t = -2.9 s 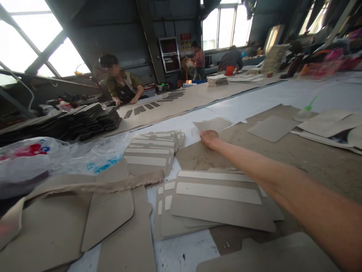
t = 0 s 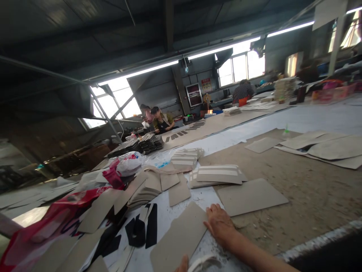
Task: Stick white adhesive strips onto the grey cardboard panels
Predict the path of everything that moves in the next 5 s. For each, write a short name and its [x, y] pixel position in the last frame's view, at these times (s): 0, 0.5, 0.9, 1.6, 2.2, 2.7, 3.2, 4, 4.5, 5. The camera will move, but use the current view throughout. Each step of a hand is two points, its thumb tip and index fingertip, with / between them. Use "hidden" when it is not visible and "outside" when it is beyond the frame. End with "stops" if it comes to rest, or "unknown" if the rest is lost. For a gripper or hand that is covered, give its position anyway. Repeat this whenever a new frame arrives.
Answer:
grey cardboard panel with tab: [179, 239] [184, 234] [199, 238] [194, 245] [194, 245] [194, 245] [194, 245] [202, 249] stops
white adhesive strip: hidden hidden hidden hidden [201, 258] [201, 264] [208, 243] [196, 229] [196, 228] [199, 228]
right hand: [208, 221]/[208, 215] [208, 223]/[212, 224] [224, 226]/[225, 223] [189, 245]/[193, 254] [194, 236]/[195, 248] [200, 224]/[191, 244] [190, 223]/[195, 227] [174, 235]/[178, 236] [175, 235]/[179, 234] [176, 234]/[179, 231]

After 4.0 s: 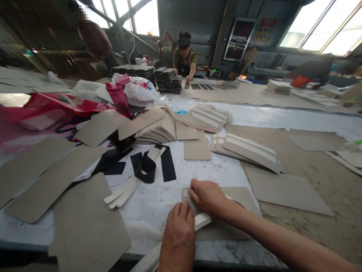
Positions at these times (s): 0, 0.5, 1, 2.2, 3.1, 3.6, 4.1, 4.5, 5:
grey cardboard panel with tab: [221, 215] [220, 213] [221, 214] [223, 214] [215, 211] [210, 202] [218, 205] [225, 212] [221, 212]
bundle of white adhesive strips: [175, 238] [175, 234] [176, 232] [207, 208] [210, 211] [217, 206] [225, 201] [226, 208] [226, 209]
white adhesive strip: [222, 198] [222, 196] [224, 197] [216, 190] [214, 193] [210, 192] [217, 192] [221, 190] [218, 189]
left hand: [180, 223]/[192, 208] [182, 218]/[193, 204] [184, 212]/[193, 201] [192, 205]/[197, 194] [192, 209]/[195, 195] unknown
right hand: [192, 191]/[193, 192] [191, 190]/[193, 190] [193, 191]/[195, 187] [231, 186]/[234, 190] unknown

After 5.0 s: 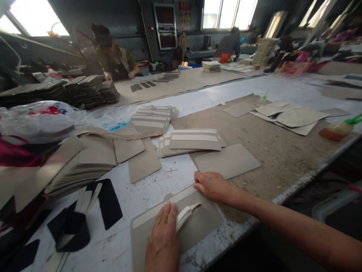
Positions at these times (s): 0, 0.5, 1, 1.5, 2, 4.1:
grey cardboard panel with tab: [178, 225] [179, 225] [178, 223] [177, 225] [181, 224] [207, 233]
left hand: [160, 229]/[173, 206] [166, 220]/[177, 199] [166, 221]/[179, 200] [170, 220]/[178, 199] [166, 225]/[176, 207] unknown
right hand: [197, 186]/[197, 184] [196, 187]/[197, 184] [196, 187]/[197, 183] [208, 192]/[202, 192] [214, 201]/[199, 197] [317, 249]/[294, 241]

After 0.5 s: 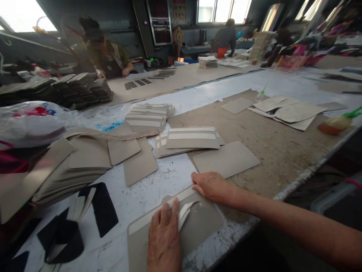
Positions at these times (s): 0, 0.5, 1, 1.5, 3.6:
grey cardboard panel with tab: [178, 228] [177, 226] [176, 228] [180, 227] [207, 239]
left hand: [164, 224]/[176, 201] [165, 224]/[178, 202] [168, 223]/[177, 201] [164, 230]/[175, 210] unknown
right hand: [195, 188]/[196, 184] [195, 187]/[196, 183] [207, 193]/[201, 193] [214, 201]/[198, 198] [322, 250]/[298, 241]

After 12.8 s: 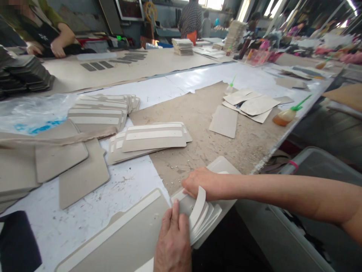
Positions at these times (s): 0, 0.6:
left hand: [171, 236]/[185, 224] [174, 227]/[184, 209]
right hand: [187, 193]/[191, 193] [201, 178]/[203, 175]

